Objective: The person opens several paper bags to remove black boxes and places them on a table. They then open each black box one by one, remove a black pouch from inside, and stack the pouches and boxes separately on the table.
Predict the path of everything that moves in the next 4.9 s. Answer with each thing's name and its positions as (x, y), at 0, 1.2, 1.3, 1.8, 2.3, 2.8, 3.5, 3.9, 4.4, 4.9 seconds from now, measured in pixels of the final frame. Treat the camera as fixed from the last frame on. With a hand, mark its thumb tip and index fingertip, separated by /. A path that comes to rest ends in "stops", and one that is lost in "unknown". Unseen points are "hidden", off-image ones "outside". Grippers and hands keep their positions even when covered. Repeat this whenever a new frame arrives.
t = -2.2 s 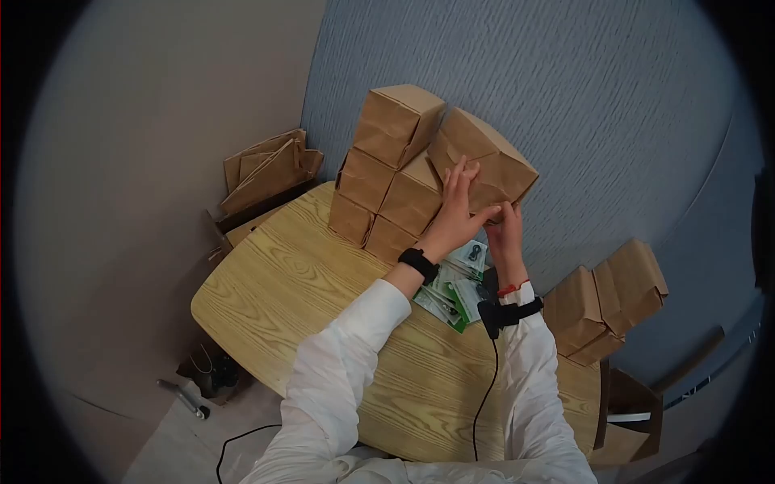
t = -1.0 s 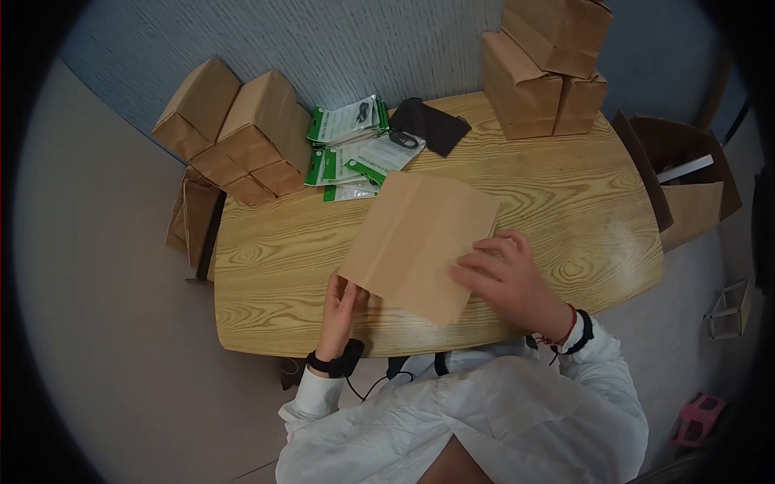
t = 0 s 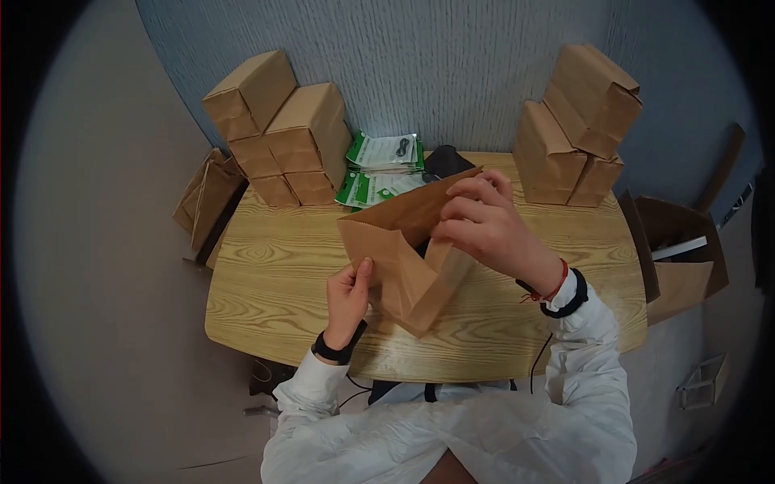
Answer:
brown paper bag: (412, 252) (404, 256) (404, 256) (410, 257) (426, 227) (451, 264) (452, 233) (447, 213) (433, 180) (430, 195)
pair of black boxes: hidden (405, 271) (405, 271) (408, 268) hidden hidden hidden hidden (415, 291) (415, 291)
left hand: (367, 260)/(379, 272) (343, 303)/(302, 261) (368, 340)/(351, 296) (407, 351)/(404, 332) (387, 348)/(374, 319) (393, 256)/(375, 267) (378, 236)/(384, 251) (355, 186)/(369, 191) (261, 176)/(281, 148) (363, 273)/(351, 250)
right hand: (447, 237)/(444, 223) (526, 287)/(537, 179) (500, 291)/(494, 214) (467, 317)/(457, 288) (492, 327)/(507, 274) (503, 229)/(514, 247) (512, 173)/(524, 197) (519, 131)/(527, 158) (584, 109)/(557, 80) (519, 212)/(532, 163)

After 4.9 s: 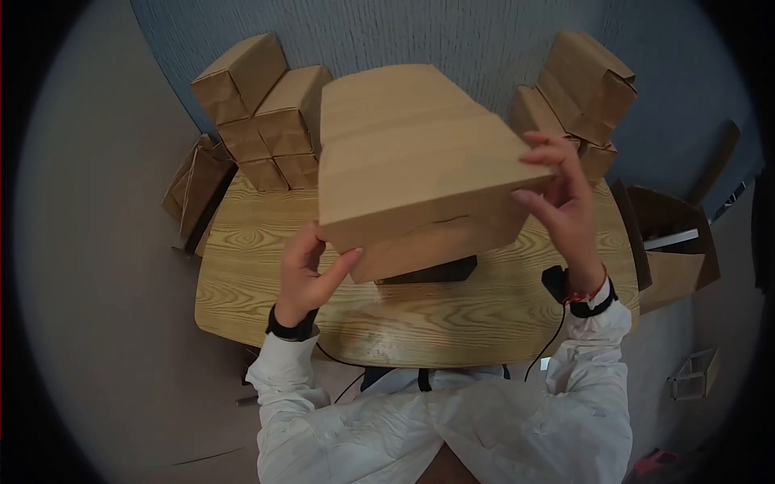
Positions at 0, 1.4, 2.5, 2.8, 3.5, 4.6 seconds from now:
brown paper bag: (424, 175) (409, 229) (433, 208) (423, 222) (429, 217) (433, 205)
left hand: (355, 255)/(343, 232) (359, 294)/(365, 293) (403, 307)/(396, 258) (391, 278)/(378, 252) (380, 246)/(362, 226) (390, 264)/(381, 238)
right hand: (515, 193)/(529, 144) (477, 285)/(469, 275) (495, 256)/(487, 253) (475, 255)/(472, 246) (471, 243)/(485, 205) (477, 237)/(474, 226)

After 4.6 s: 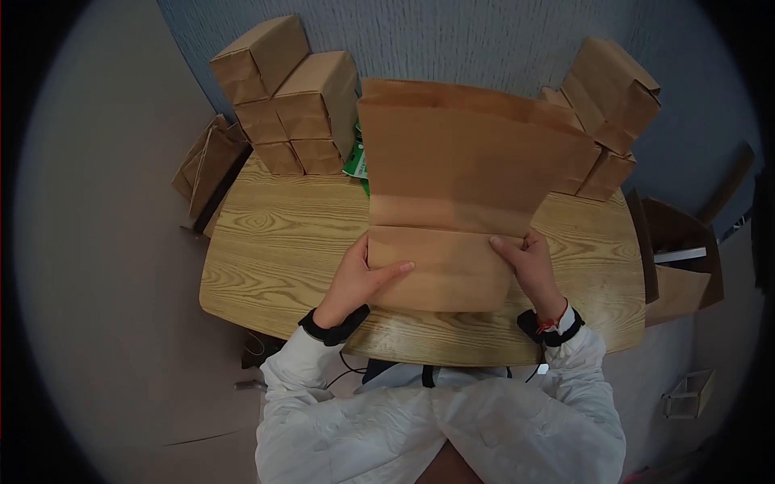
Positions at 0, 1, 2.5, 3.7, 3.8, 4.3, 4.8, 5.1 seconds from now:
brown paper bag: (454, 200) (280, 253) stops
pair of black boxes: hidden (439, 234) (465, 238) (466, 236) (466, 235) (465, 236) (469, 233) (473, 229)
left hand: (407, 257)/(399, 229) (248, 287)/(232, 277) (430, 274)/(415, 219) (433, 277)/(418, 213) (433, 277)/(417, 215) (435, 276)/(419, 217) (438, 242)/(426, 214) (441, 208)/(426, 211)
right hand: (497, 236)/(494, 223) (476, 284)/(477, 200) (489, 284)/(512, 217) (498, 279)/(512, 208) (498, 280)/(511, 207) (499, 281)/(504, 207) (505, 257)/(507, 198) (511, 218)/(507, 203)

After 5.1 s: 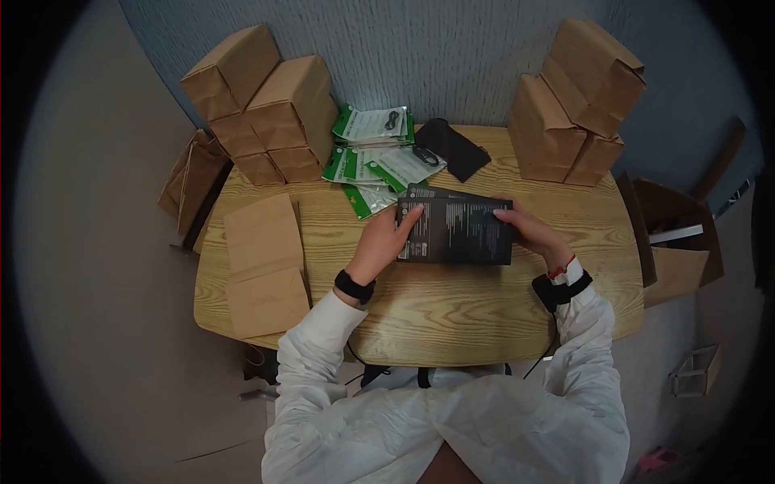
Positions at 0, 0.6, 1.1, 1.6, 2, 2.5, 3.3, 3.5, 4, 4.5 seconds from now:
pair of black boxes: (455, 227) (467, 221) (473, 216) (475, 216) (481, 223) (494, 192) (495, 183) (506, 177) stops
left hand: (420, 209)/(406, 212) (422, 194)/(422, 199) (440, 250)/(410, 179) (440, 254)/(427, 182) (453, 232)/(448, 216) (492, 205)/(466, 183) (489, 190)/(462, 177) (399, 135)/(344, 107) (238, 81)/(178, 85) (213, 89)/(167, 103)
right hand: (494, 213)/(490, 197) (511, 201)/(495, 223) (524, 194)/(527, 188) (516, 225)/(536, 193) (504, 224)/(491, 224) (516, 171)/(497, 180) (515, 166)/(498, 173) (550, 163)/(567, 142) (556, 177)/(571, 141) (563, 175)/(578, 141)

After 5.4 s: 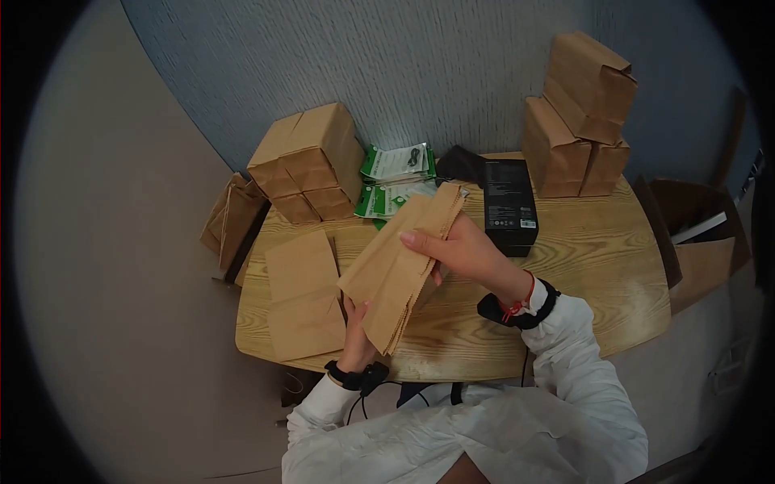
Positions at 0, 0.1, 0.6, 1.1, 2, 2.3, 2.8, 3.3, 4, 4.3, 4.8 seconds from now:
brown paper bag: (400, 266) (401, 262) (450, 272) (464, 280) (412, 351) (419, 347) (425, 341) (428, 343) (430, 345) (427, 346) (423, 327)
left hand: (367, 302)/(357, 284) (364, 303)/(372, 289) (362, 294)/(389, 290) (370, 298)/(410, 290) (353, 354)/(364, 353) (378, 344)/(378, 354) (388, 337)/(384, 357) (371, 350)/(375, 360) (390, 361)/(379, 335) (377, 364)/(368, 340) (347, 354)/(369, 346)
right hand: (404, 236)/(405, 233) (400, 226)/(399, 218) (433, 197)/(406, 182) (428, 201)/(403, 197) (422, 337)/(436, 294) (422, 331)/(443, 306) (443, 309)/(460, 325) (460, 322)/(466, 324) (475, 300)/(482, 283) (469, 311)/(476, 293) (463, 263)/(447, 260)

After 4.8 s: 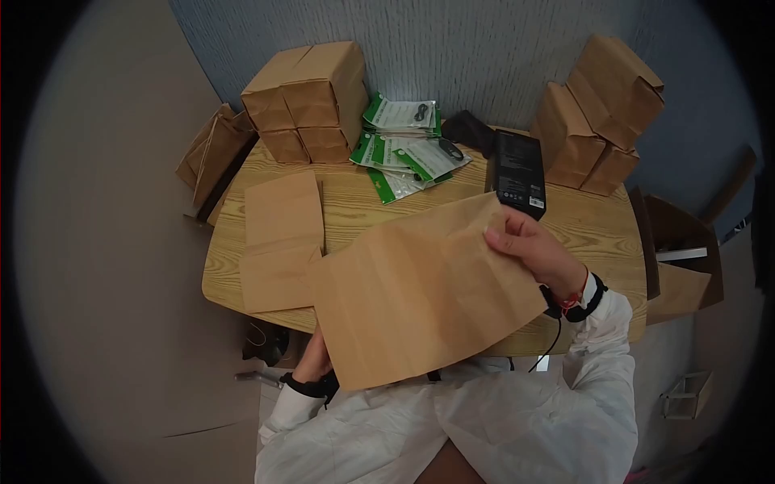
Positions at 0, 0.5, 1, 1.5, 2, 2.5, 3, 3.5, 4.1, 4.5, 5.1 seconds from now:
brown paper bag: (424, 293) (433, 273) (452, 293) (453, 288) (418, 301) (408, 205) (458, 160) (481, 121) (432, 165) (427, 218) (430, 230)
left hand: (328, 313)/(351, 306) (342, 312)/(351, 315) (334, 267)/(333, 247) (362, 253)/(367, 248) (336, 262)/(331, 260) (353, 113)/(345, 124) (429, 63)/(419, 73) (390, 14)/(394, 21) (318, 222)/(323, 222) (366, 274)/(354, 251) (394, 277)/(384, 283)
right hand: (489, 229)/(468, 222) (507, 192)/(493, 189) (539, 268)/(551, 234) (407, 376)/(392, 366) (429, 396)/(421, 390) (500, 240)/(498, 230) (545, 191)/(551, 182) (647, 159)/(640, 78) (519, 227)/(554, 131) (481, 254)/(476, 225) (476, 249)/(483, 227)

